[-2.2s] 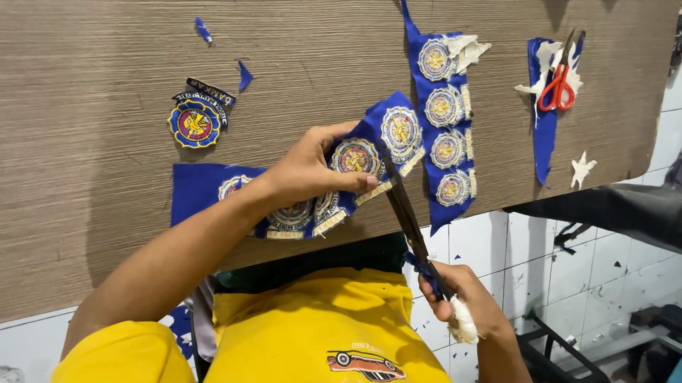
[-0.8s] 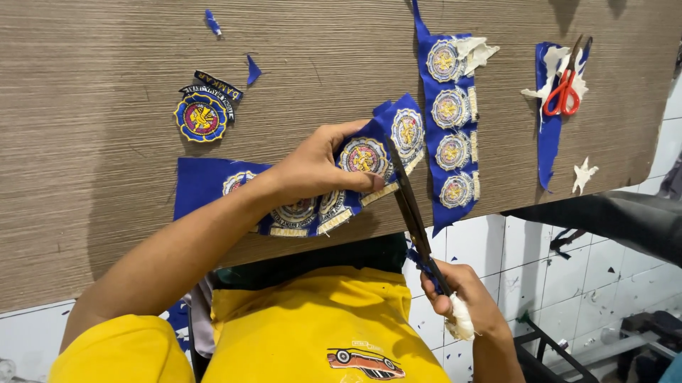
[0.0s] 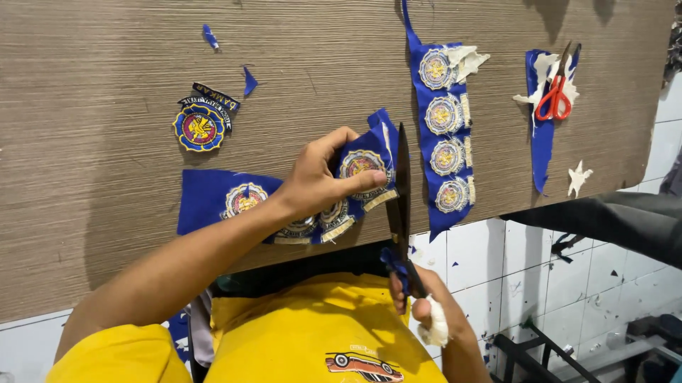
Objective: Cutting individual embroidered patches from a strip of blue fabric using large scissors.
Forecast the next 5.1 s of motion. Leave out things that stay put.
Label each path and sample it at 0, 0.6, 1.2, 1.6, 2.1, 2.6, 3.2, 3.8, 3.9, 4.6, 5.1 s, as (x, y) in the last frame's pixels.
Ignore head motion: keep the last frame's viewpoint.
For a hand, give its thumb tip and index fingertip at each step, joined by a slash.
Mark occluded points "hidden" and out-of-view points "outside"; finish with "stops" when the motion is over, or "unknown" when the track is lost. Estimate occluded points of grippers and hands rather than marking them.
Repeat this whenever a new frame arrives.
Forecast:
large black scissors: (402, 229) (395, 227) (395, 228) (395, 229) (395, 228) (396, 228) (402, 231) (399, 245) (399, 246) (398, 233) (496, 159)
blue fabric strip with embroidered patches: (298, 218) (316, 223) (313, 225) (313, 226) (312, 225) (312, 224) (303, 222) (296, 220) (294, 220) (296, 221) (313, 226)
cut embroidered patch on blue fabric: hidden hidden hidden hidden hidden hidden hidden hidden hidden (398, 172) (363, 123)
left hand: (383, 179)/(368, 160) (384, 189)/(385, 167) (383, 190)/(380, 177) (383, 192)/(378, 181) (383, 190)/(376, 181) (382, 190)/(374, 183) (381, 196)/(374, 186) (370, 211)/(383, 152) (371, 211)/(378, 184) (372, 212)/(389, 145) (378, 229)/(387, 132)
right hand: (424, 307)/(397, 296) (416, 301)/(387, 289) (413, 305)/(385, 288) (416, 304)/(385, 291) (409, 301)/(386, 290) (414, 299)/(395, 289) (410, 296)/(402, 290) (437, 317)/(410, 312) (440, 321)/(405, 311) (421, 304)/(407, 301) (406, 220)/(426, 225)

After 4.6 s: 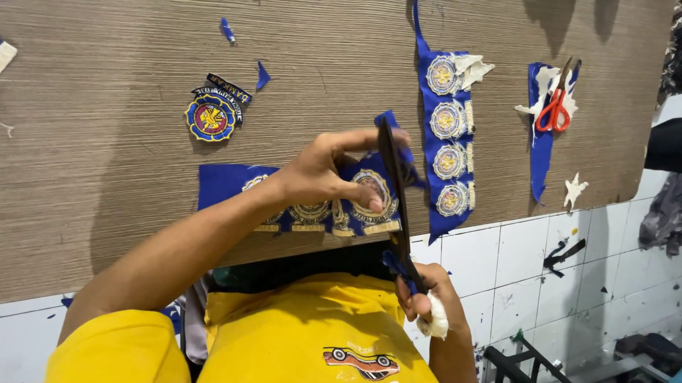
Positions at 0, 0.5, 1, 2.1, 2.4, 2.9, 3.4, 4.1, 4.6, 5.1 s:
large black scissors: (401, 232) (499, 163) (512, 199) (417, 243) stops
blue fabric strip with embroidered patches: (304, 213) (318, 220) (324, 209) (332, 208) (330, 208) (331, 208) (329, 208) (328, 209) (328, 209) (338, 210)
cut embroidered patch on blue fabric: (405, 170) (367, 120) stops
left hand: (379, 207)/(398, 143) (383, 225)/(396, 131) (381, 193)/(382, 175) (379, 203)/(400, 132) (379, 202)/(399, 147) (379, 204)/(399, 152) (378, 202)/(400, 146) (376, 204)/(399, 147) (376, 206)/(399, 145) (382, 196)/(388, 129)
right hand: (422, 302)/(406, 300) (409, 219)/(428, 225) (468, 280)/(455, 268) (447, 323)/(430, 309) (449, 323)/(426, 308) (452, 318)/(427, 310) (449, 317)/(426, 310) (439, 315)/(428, 307) (428, 311)/(430, 308) (441, 314)/(418, 303)

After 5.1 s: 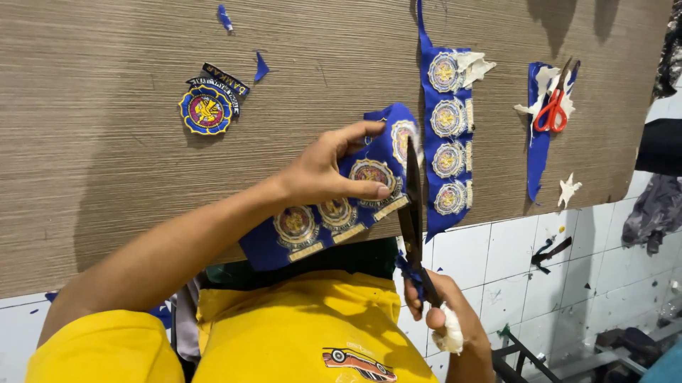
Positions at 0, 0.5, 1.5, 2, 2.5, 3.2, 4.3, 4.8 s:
large black scissors: (413, 239) (405, 235) (405, 233) (406, 235) (407, 244) (402, 237) (527, 166) (456, 255)
blue fabric strip with embroidered patches: (338, 210) (344, 213) (337, 213) (332, 215) (325, 218) (323, 217) (357, 212) (364, 174)
left hand: (384, 196)/(390, 127) (388, 199)/(394, 119) (384, 197)/(393, 118) (387, 197)/(389, 91) (383, 214)/(382, 193) (383, 213)/(372, 202) (389, 226)/(392, 207) (379, 195)/(386, 168)
right hand: (440, 315)/(415, 302) (428, 312)/(392, 294) (430, 307)/(400, 294) (425, 308)/(403, 298) (437, 321)/(401, 303) (427, 314)/(405, 303) (440, 208)/(449, 221) (480, 332)/(434, 311)

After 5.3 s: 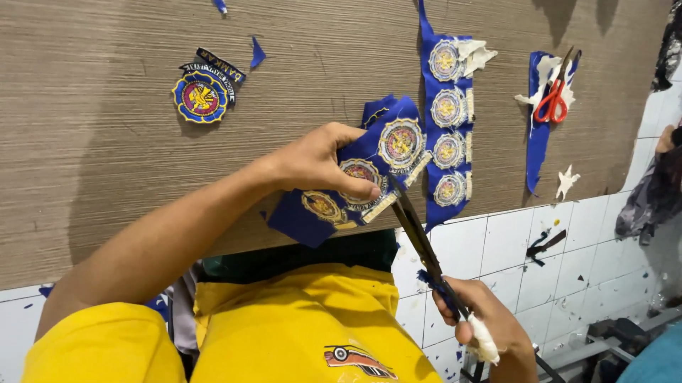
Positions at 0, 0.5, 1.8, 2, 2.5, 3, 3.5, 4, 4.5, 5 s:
large black scissors: (424, 250) (422, 246) (418, 243) (417, 242) (417, 242) (415, 242) (415, 241) (401, 231) stops
left hand: (377, 196)/(383, 174) (376, 201)/(390, 172) (375, 202)/(390, 175) (375, 203)/(388, 177) (374, 204)/(388, 178) (371, 205)/(387, 178) (375, 201)/(389, 168) (382, 197)/(387, 168) (382, 194)/(385, 171) (384, 186)/(396, 143)
right hand: (462, 327)/(444, 313) (463, 321)/(446, 309) (460, 318)/(438, 307) (458, 319)/(439, 307) (457, 319)/(440, 308) (452, 319)/(441, 308) (452, 316)/(432, 302) (425, 307)/(396, 292) (419, 301)/(395, 290) (419, 300)/(399, 290)

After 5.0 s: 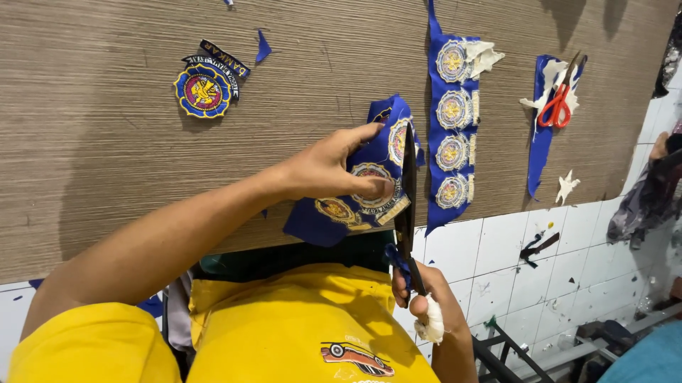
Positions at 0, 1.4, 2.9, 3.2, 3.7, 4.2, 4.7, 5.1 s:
large black scissors: (405, 229) (412, 242) (406, 233) (410, 219) (490, 170) (543, 181) (494, 198) (459, 231)
blue fabric strip with embroidered patches: (362, 185) (369, 191) (358, 195) (355, 197) (393, 193) (419, 182) (417, 160) (399, 137)
cut embroidered patch on blue fabric: hidden (427, 157) hidden hidden (415, 147) (415, 147) hidden hidden
left hand: (392, 188)/(404, 144) (391, 190)/(413, 118) (385, 190)/(376, 174) (375, 197)/(402, 113) (390, 208)/(423, 125) (398, 205)/(410, 112) (397, 192)/(407, 175) (384, 181)/(390, 152)
right hand: (423, 303)/(401, 292) (446, 317)/(416, 306) (437, 314)/(405, 305) (420, 295)/(401, 289) (428, 240)/(424, 229) (438, 213)/(458, 218) (391, 229)/(408, 237) (459, 310)/(418, 282)

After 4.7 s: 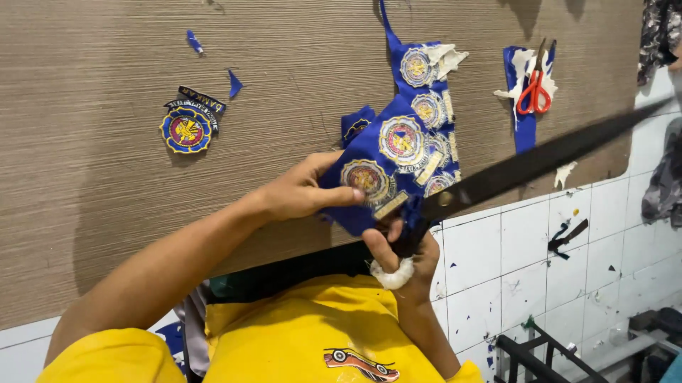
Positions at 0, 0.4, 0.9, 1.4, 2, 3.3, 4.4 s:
large black scissors: (469, 191) (442, 228) (410, 240) (402, 230) (402, 228) (391, 227) (391, 223)
blue fabric strip with embroidered patches: (382, 165) (364, 146) (364, 153) (363, 155) (360, 157) (356, 171) (363, 169)
left hand: (367, 197)/(375, 180) (355, 189)/(359, 161) (360, 189)/(360, 166) (359, 191)/(363, 160) (356, 191)/(361, 162) (359, 197)/(356, 107) (363, 196)/(348, 103)
right hand: (374, 234)/(393, 239) (446, 306)/(411, 283) (438, 315)/(415, 305) (427, 305)/(416, 295) (426, 304)/(418, 297) (415, 303)/(391, 293) (409, 300)/(388, 286)

